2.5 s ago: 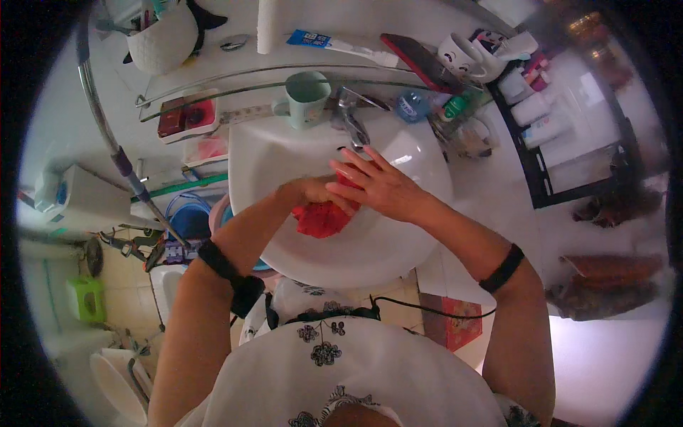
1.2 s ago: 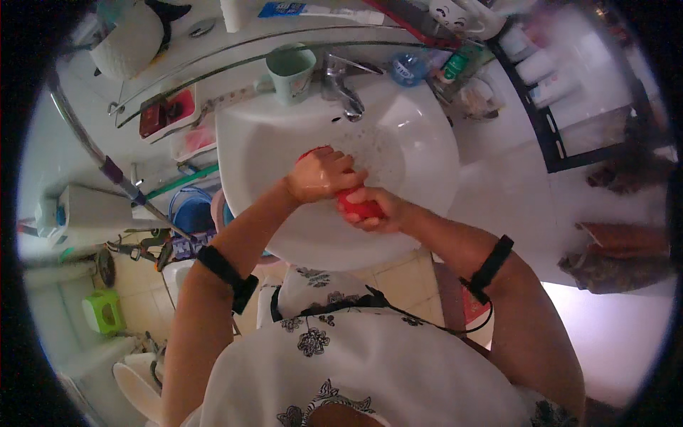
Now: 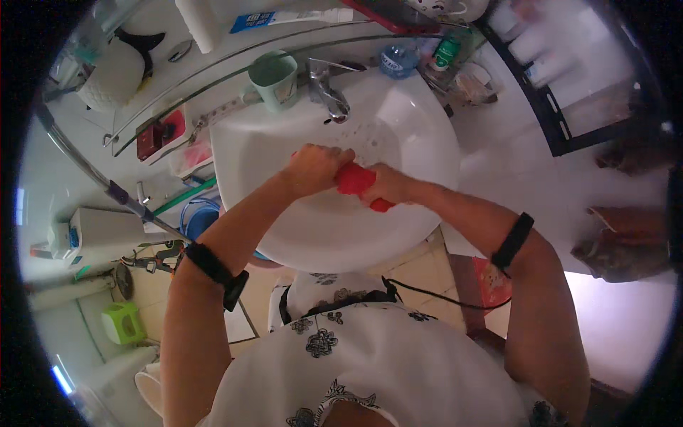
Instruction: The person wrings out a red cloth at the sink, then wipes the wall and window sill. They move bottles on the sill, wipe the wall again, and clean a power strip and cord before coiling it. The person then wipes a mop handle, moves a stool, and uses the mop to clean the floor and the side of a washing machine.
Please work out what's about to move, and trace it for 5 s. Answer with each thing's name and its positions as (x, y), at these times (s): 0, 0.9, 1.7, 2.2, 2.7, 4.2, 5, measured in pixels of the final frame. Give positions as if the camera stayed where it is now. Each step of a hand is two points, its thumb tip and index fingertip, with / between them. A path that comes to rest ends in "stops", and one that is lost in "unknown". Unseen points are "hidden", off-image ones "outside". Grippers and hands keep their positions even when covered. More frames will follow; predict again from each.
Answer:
red cloth: (354, 179) (368, 153) (366, 163) (398, 197) (383, 160) (125, 340) (80, 326)
left hand: (339, 179)/(343, 160) (366, 180)/(370, 166) (358, 175)/(354, 160) (368, 161)/(373, 150) (352, 160)/(348, 131) (145, 343)/(149, 342) (82, 331)/(80, 322)
right hand: (364, 202)/(360, 192) (382, 208)/(351, 187) (374, 174)/(372, 156) (390, 179)/(370, 190) (375, 168)/(364, 157) (89, 337)/(101, 334) (64, 322)/(68, 320)

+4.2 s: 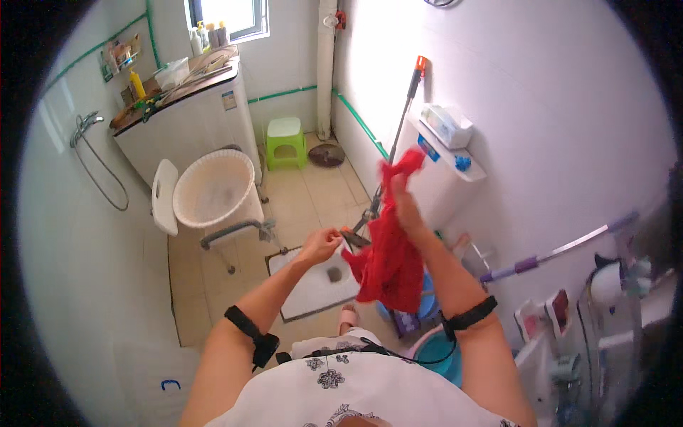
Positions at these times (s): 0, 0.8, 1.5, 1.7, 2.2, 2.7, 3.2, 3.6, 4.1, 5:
red cloth: (391, 248) (344, 119) (326, 78) (307, 67) (268, 64) (256, 56) (308, 37) (285, 23) (295, 13) outside
left hand: (343, 241)/(340, 244) (334, 117)/(341, 116) (305, 74)/(308, 74) (301, 62)/(307, 67) (260, 58)/(257, 60) (262, 49)/(253, 51) (305, 32)/(307, 31) (285, 20)/(287, 17) outside outside
right hand: (398, 179)/(383, 192) (357, 95)/(354, 101) (328, 68)/(326, 70) (310, 57)/(305, 59) (320, 52)/(318, 54) (317, 62)/(316, 64) (306, 43)/(312, 41) (291, 19)/(292, 20) (301, 6)/(301, 5) outside

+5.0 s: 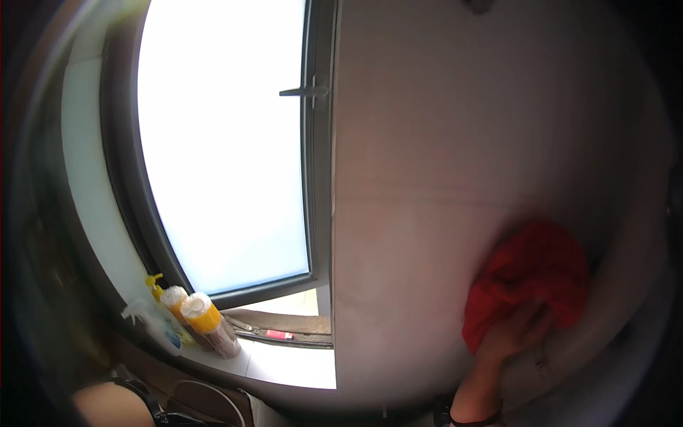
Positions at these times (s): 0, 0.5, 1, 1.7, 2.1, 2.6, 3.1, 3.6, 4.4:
red cloth: (527, 284) (578, 157) (596, 148) (563, 104) (514, 232) (451, 208) (319, 270) (515, 249) (326, 295)
left hand: (232, 300)/(215, 239) (220, 120)/(218, 68) unknown
right hand: (524, 304)/(544, 288) (506, 178)/(517, 155) (575, 116)/(580, 95) (544, 77)/(546, 89) (504, 209)/(515, 211) (422, 203)/(446, 177) (309, 272)/(319, 239) (511, 236)/(528, 232) (309, 291)/(317, 263)

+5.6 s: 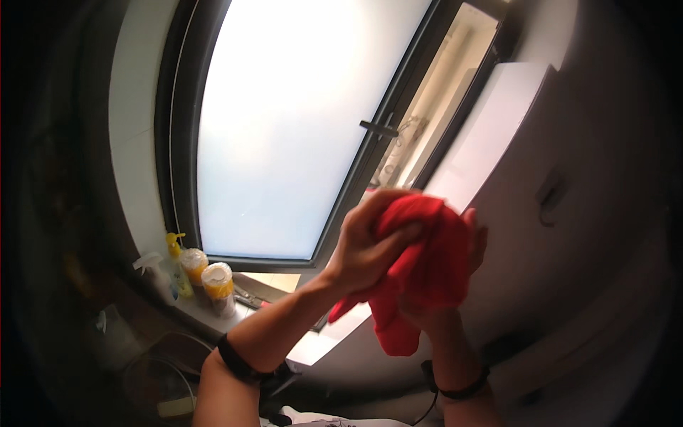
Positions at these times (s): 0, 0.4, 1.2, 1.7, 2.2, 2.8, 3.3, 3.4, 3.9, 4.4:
red cloth: (416, 265) (472, 161) (426, 209) (369, 280) (317, 355) (321, 342) (310, 349) (306, 350) (261, 339) (295, 334)
left hand: (421, 233)/(416, 197) (489, 106)/(480, 75) (441, 178)/(445, 165) (383, 273)/(384, 247) (325, 335)/(316, 333) (339, 345)/(339, 327) (316, 366)/(320, 348) (311, 367)/(313, 349) (268, 352)/(256, 327) (295, 345)/(291, 328)
right hand: (394, 283)/(439, 236) (453, 295)/(467, 274) (462, 293)/(468, 276) (456, 295)/(455, 280) (460, 304)/(457, 286) (467, 304)/(468, 288) (473, 305)/(474, 287) (474, 305)/(474, 288) (472, 306)/(472, 289) (467, 308)/(467, 291)

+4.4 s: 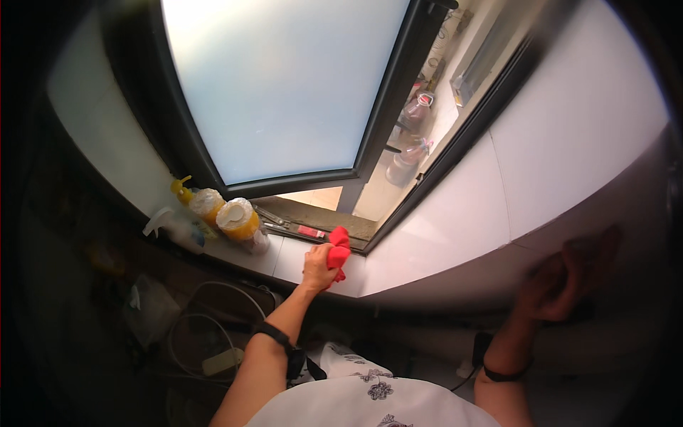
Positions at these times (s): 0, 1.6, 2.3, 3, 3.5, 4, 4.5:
red cloth: (336, 254) (318, 278) (340, 318) (370, 336) (366, 336) (366, 334) (360, 332)
clear canister with yellow lid: (242, 224) (242, 224) (242, 224) (249, 228) (281, 247) (368, 264) (363, 260)
left hand: (336, 267)/(332, 247) (323, 290)/(320, 276) (331, 316)/(333, 285) (242, 222)/(248, 205) (283, 249)/(292, 229) (377, 261)/(386, 251) (266, 213)/(261, 184)
right hand: (563, 267)/(564, 240) (535, 288)/(525, 267) (339, 331)/(339, 298) (373, 348)/(370, 317) (370, 348)/(366, 317) (369, 350)/(367, 316) (364, 347)/(360, 313)

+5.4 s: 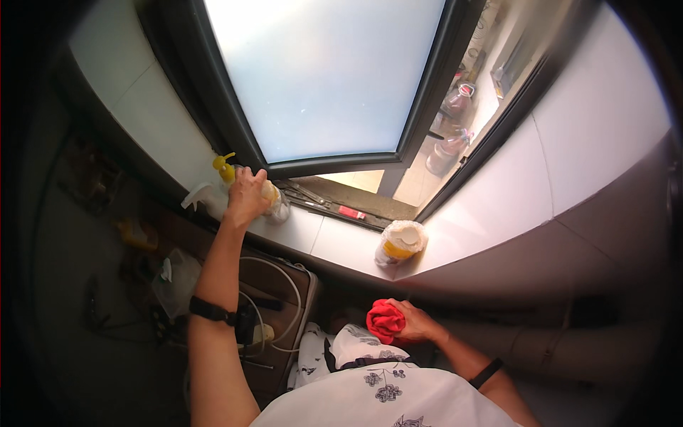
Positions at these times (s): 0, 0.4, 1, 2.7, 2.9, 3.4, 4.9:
red cloth: (385, 320) (385, 320) (379, 315) (330, 255) (300, 217) (385, 311) (390, 312)
clear canister with yellow lid: (266, 197) (311, 225) (358, 238) (361, 237) (361, 237) (361, 237) (263, 192)
left hand: (262, 197)/(262, 181) (313, 224)/(315, 202) (356, 252)/(347, 220) (335, 260)/(331, 240) (303, 213)/(297, 199) (368, 330)/(369, 304) (265, 189)/(251, 166)
right hand: (388, 333)/(387, 302) (388, 334)/(387, 302) (378, 327)/(377, 295) (381, 324)/(377, 311) (386, 322)/(382, 310) (379, 331)/(367, 285) (393, 306)/(386, 294)

